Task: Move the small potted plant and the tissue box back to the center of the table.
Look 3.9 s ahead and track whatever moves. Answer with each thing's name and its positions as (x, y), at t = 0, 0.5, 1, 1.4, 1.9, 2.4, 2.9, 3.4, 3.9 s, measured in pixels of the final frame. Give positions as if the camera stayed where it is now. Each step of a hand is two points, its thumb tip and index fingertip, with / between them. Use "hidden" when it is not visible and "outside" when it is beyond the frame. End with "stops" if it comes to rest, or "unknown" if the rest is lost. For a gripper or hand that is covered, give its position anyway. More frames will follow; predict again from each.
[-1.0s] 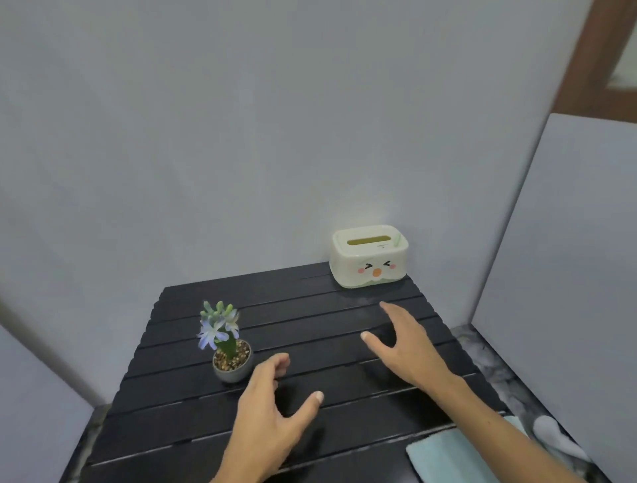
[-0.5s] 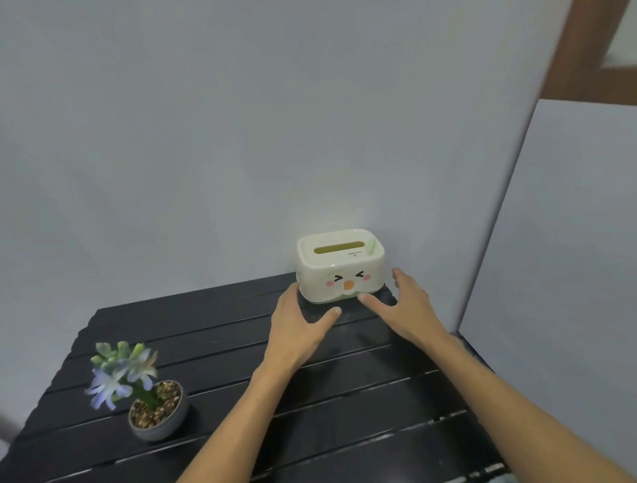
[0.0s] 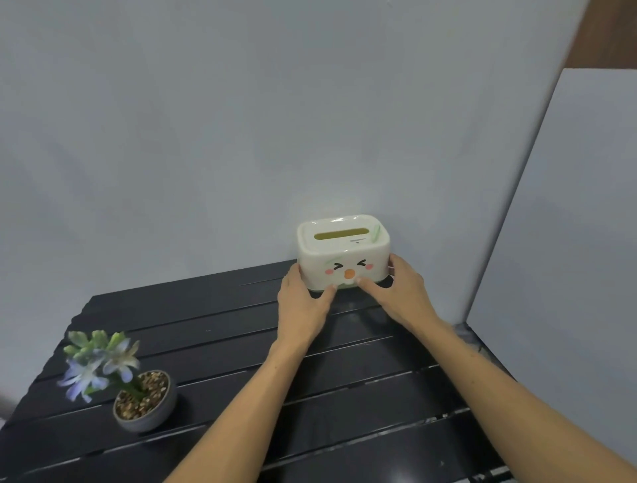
cream tissue box with cartoon face: (343, 252) (331, 286) (292, 353) (264, 395) (250, 412) (240, 426) (241, 420) (230, 397) (239, 366)
left hand: (338, 284)/(311, 263) (315, 324)/(288, 298) (266, 409)/(237, 367) (230, 463)/(207, 416) outside/(180, 422) (204, 479)/(167, 405) (201, 475)/(153, 402) (186, 449)/(141, 390) (202, 408)/(157, 357)
right hand: (355, 279)/(375, 259) (356, 317)/(376, 294) (330, 398)/(353, 369) (311, 444)/(334, 416) (301, 466)/(327, 422) (286, 460)/(308, 391) (283, 460)/(331, 366) (271, 431)/(308, 344) (276, 397)/(311, 321)

